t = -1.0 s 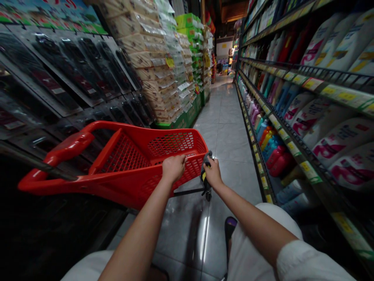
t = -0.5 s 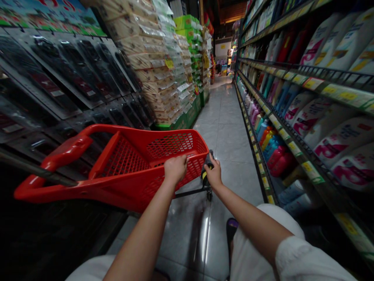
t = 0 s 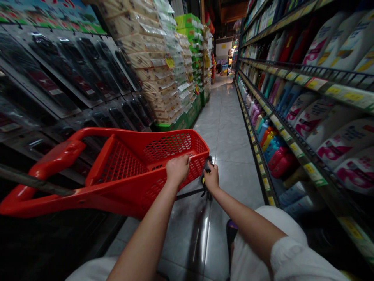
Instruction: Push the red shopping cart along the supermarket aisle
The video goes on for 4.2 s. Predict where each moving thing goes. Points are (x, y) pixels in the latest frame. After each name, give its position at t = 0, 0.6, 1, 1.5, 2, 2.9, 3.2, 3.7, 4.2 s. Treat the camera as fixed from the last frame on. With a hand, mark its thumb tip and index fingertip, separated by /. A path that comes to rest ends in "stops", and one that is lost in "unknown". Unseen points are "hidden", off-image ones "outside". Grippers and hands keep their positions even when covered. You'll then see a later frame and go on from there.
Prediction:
red shopping cart: (137, 173) (135, 176) (135, 176) (135, 177) (135, 176) (134, 175) (135, 175) (137, 183) (140, 183)
gray and yellow scrubbing pad: (207, 167) (208, 175) (207, 173) (207, 167) (207, 171) (204, 177) (201, 181) (196, 188) (205, 158)
left hand: (190, 159)/(186, 163) (190, 161)/(187, 164) (191, 161)/(187, 165) (191, 161)/(187, 165) (190, 161)/(187, 164) (172, 169)/(169, 172) (174, 167)/(172, 170) (180, 166)/(177, 169) (183, 164)/(182, 168)
right hand: (205, 169)/(206, 159) (207, 170)/(206, 163) (206, 169)/(206, 160) (205, 170)/(208, 158) (205, 172)/(204, 163) (203, 173)/(203, 166) unknown

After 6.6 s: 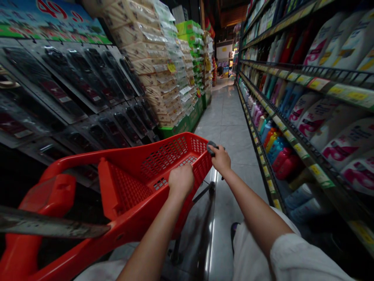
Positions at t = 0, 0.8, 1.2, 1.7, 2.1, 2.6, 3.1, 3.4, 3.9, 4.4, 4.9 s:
gray and yellow scrubbing pad: (211, 149) (202, 160) (216, 159) (204, 165) (195, 170) (210, 156) (211, 152) (208, 175) (205, 178) (203, 175) (203, 164)
right hand: (214, 157)/(208, 146) (207, 169)/(197, 156) (215, 158)/(213, 147) (201, 166)/(200, 155) (199, 182)/(191, 165) (209, 158)/(214, 146) (210, 156)/(214, 144) (208, 169)/(210, 160) (205, 170)/(207, 159) (201, 173)/(204, 160) (200, 173)/(203, 156)

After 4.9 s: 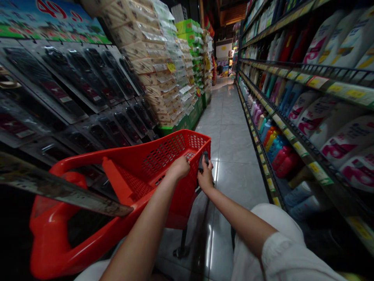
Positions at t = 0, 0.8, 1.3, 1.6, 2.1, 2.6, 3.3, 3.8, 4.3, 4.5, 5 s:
gray and yellow scrubbing pad: (203, 162) (200, 174) (200, 180) (200, 183) (199, 189) (205, 177) (195, 187) (197, 184) (198, 181) (199, 175) (197, 173)
right hand: (200, 171)/(203, 155) (199, 178)/(199, 166) unknown

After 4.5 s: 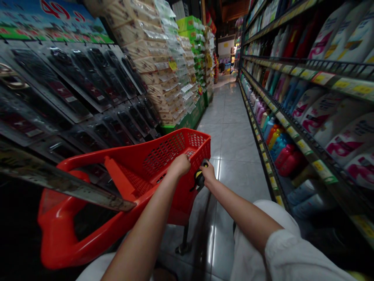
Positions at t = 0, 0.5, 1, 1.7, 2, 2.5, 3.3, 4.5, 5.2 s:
red shopping cart: (152, 179) (152, 178) (153, 177) (154, 177) (153, 174) (153, 181) (156, 169) (120, 203) (125, 189)
gray and yellow scrubbing pad: (201, 173) (199, 171) (196, 169) (203, 156) (195, 163) (193, 158) (196, 153) (158, 177) (184, 158)
left hand: (189, 161)/(190, 164) (189, 162)/(190, 164) (190, 161)/(191, 164) (190, 160)/(191, 164) (192, 159)/(191, 162) (170, 178)/(173, 179) (173, 169)/(175, 168) outside/(61, 187) outside/(56, 182)

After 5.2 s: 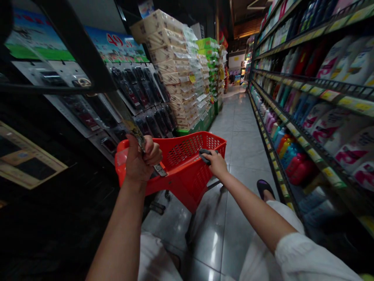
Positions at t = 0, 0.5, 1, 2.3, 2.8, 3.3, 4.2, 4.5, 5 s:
red shopping cart: (180, 164) (179, 163) (178, 166) (188, 157) (190, 158) (186, 160) (182, 162) stops
gray and yellow scrubbing pad: (205, 155) (201, 158) (188, 164) (215, 150) (220, 154) (205, 162) (195, 164) (196, 164) (204, 165)
left hand: (127, 129)/(145, 153) (128, 130)/(147, 152) (131, 131)/(150, 151) (141, 130)/(157, 151) (142, 131)/(159, 151) (141, 127)/(158, 149) stops
right hand: (211, 163)/(202, 155) (205, 167)/(197, 157) (192, 173)/(182, 164) (217, 156)/(211, 148) (218, 159)/(218, 150) (203, 169)/(201, 157) (195, 174)/(187, 165) (198, 175)/(188, 165) (205, 174)/(201, 162)

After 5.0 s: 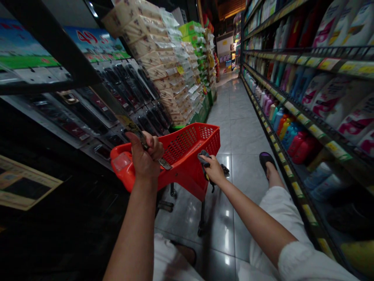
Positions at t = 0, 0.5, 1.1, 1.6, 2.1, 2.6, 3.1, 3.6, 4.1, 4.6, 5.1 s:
gray and yellow scrubbing pad: (203, 158) (208, 150) (195, 163) (191, 170) (190, 172) (192, 174) (199, 168) (201, 161) (199, 179) (199, 182) (201, 182)
right hand: (206, 166)/(200, 155) (209, 155)/(209, 146) (198, 173)/(193, 161) (194, 179)/(183, 169) (195, 180)/(184, 170) (196, 180)/(186, 171) (204, 172)/(194, 168) (205, 169)/(196, 162) (203, 187)/(196, 177) (200, 185)/(193, 177) (205, 186)/(196, 177)

